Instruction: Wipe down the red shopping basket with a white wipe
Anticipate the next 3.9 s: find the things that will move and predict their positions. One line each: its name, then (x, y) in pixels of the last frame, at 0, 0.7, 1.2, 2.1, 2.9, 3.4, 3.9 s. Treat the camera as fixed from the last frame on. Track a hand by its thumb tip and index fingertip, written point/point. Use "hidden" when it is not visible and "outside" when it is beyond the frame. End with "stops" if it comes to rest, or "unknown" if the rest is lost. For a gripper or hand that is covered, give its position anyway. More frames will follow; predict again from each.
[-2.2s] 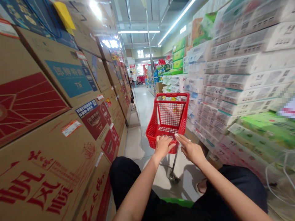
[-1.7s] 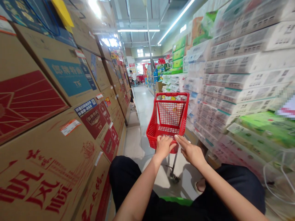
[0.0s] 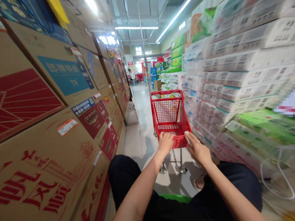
white wipe: (186, 134) (182, 139) (186, 137) (186, 138) (188, 137) (188, 137) (192, 138)

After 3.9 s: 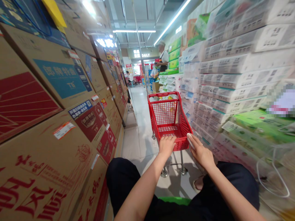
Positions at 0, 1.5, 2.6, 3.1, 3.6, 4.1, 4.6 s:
white wipe: (189, 139) (182, 140) (182, 138) (185, 137) (187, 137) stops
right hand: (192, 148)/(188, 134) (185, 147)/(182, 135) (187, 148)/(181, 135) (189, 146)/(183, 134) (190, 145)/(185, 133) stops

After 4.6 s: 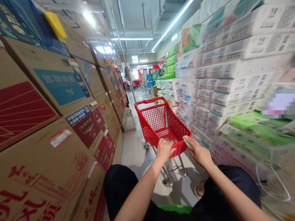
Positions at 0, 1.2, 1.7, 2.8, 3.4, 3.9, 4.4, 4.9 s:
white wipe: (186, 141) (177, 145) (177, 146) (175, 146) (178, 148) (180, 148) (185, 145) (190, 144)
left hand: (176, 149)/(172, 146) (176, 150)/(173, 146) (175, 149)/(173, 146) (175, 147)/(172, 144) (178, 149)/(175, 146) (180, 149)/(177, 145) (175, 145)/(171, 140) (179, 147)/(174, 141)
right hand: (190, 150)/(184, 137) (185, 154)/(178, 141) (184, 155)/(177, 142) (183, 155)/(175, 142) (185, 158)/(178, 144) (187, 157)/(180, 143) (190, 155)/(185, 141) (194, 152)/(189, 140)

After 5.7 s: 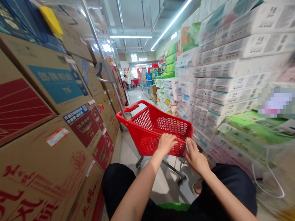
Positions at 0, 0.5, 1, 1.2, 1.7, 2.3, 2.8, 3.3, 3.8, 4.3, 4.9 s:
white wipe: (187, 145) (189, 143) (180, 140) (191, 140) (187, 141) (190, 142) (183, 141) (173, 139) (177, 139) (179, 139) (171, 144)
left hand: (178, 143)/(175, 140) (174, 140)/(177, 136) (177, 139)/(178, 134) (177, 140)/(176, 134) (177, 140)/(176, 137) (178, 141)/(176, 135) (175, 140)/(175, 136) (166, 137)/(164, 134) (167, 137)/(165, 134) (170, 137)/(169, 135) (168, 136)/(168, 130)
right hand: (187, 151)/(187, 138) (192, 151)/(189, 137) (185, 151)/(181, 136) (192, 148)/(188, 134) (188, 149)/(186, 135) (191, 149)/(188, 135) (187, 150)/(183, 136) (178, 147)/(174, 133) (180, 147)/(177, 132) (181, 147)/(178, 132) (175, 150)/(170, 134)

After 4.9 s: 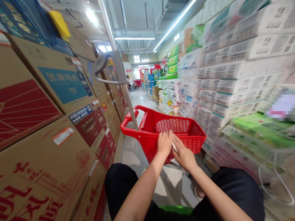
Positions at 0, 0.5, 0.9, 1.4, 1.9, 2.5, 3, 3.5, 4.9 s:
white wipe: (174, 145) (174, 146) (174, 144) (182, 141) (178, 140) (179, 139) (168, 138) (170, 138) (173, 138)
left hand: (171, 137)/(171, 131) (171, 138)/(172, 131) (170, 137)/(171, 129) (165, 138)/(162, 132) (166, 138)/(161, 128) (162, 136)/(160, 133) (161, 135)/(158, 127) (163, 134)/(160, 127) (166, 139)/(167, 134)
right hand: (178, 151)/(173, 136) (178, 151)/(173, 135) (178, 150)/(173, 135) (184, 149)/(181, 134) (181, 148)/(175, 133) (183, 147)/(178, 133) (171, 146)/(165, 132) (172, 144)/(166, 130) (177, 147)/(172, 133)

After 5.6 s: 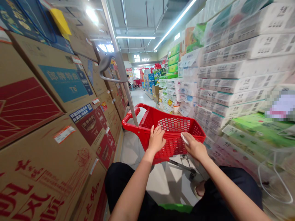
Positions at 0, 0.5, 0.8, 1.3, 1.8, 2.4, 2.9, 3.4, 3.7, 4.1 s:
white wipe: (184, 138) (181, 139) (185, 140) (187, 142) (181, 142) (175, 142) (178, 144) (182, 147) (182, 148) (176, 143)
left hand: (163, 138)/(166, 134) (162, 136)/(165, 132) (161, 135)/(163, 129) (172, 143)/(178, 133) (173, 145)/(176, 135) (171, 145)/(172, 134) (175, 147)/(176, 135) (173, 147)/(174, 137) stops
right hand: (186, 145)/(182, 133) (182, 146)/(180, 133) (187, 146)/(183, 133) (189, 150)/(185, 136) (185, 151)/(181, 136) (179, 150)/(175, 135) (181, 150)/(178, 135) (184, 154)/(182, 139) (185, 156)/(180, 141) (178, 151)/(175, 136)

